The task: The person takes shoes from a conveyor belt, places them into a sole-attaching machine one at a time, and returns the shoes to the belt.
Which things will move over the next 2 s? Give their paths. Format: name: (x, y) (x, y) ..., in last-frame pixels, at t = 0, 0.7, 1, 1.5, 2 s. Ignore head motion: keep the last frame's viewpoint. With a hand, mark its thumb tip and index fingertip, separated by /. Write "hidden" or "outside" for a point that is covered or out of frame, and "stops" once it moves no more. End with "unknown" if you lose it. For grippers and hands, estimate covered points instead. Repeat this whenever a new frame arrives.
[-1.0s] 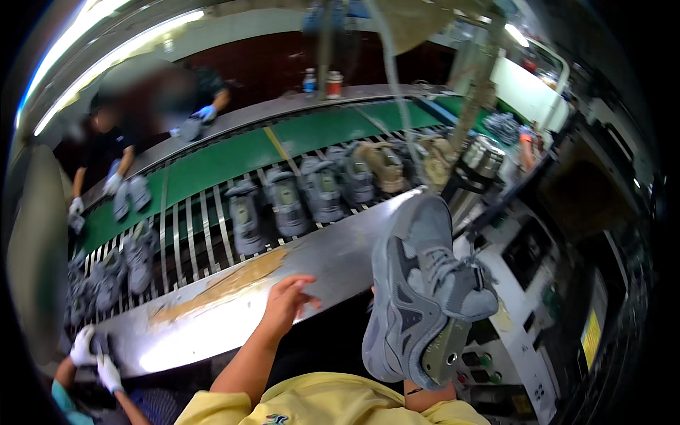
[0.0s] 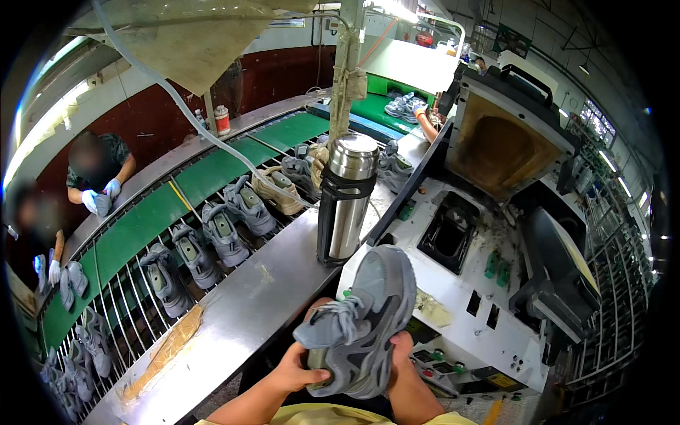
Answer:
gray sneaker: (361, 322) (480, 225) (463, 230) stops
left hand: (327, 375)/(328, 336) (214, 361)/(222, 380) (203, 360)/(216, 385) (248, 352)/(251, 353) (314, 318)/(326, 321)
right hand: (392, 339)/(367, 317) (487, 204)/(500, 199) (461, 210)/(482, 206) (499, 278)/(508, 267) (544, 275)/(551, 276)

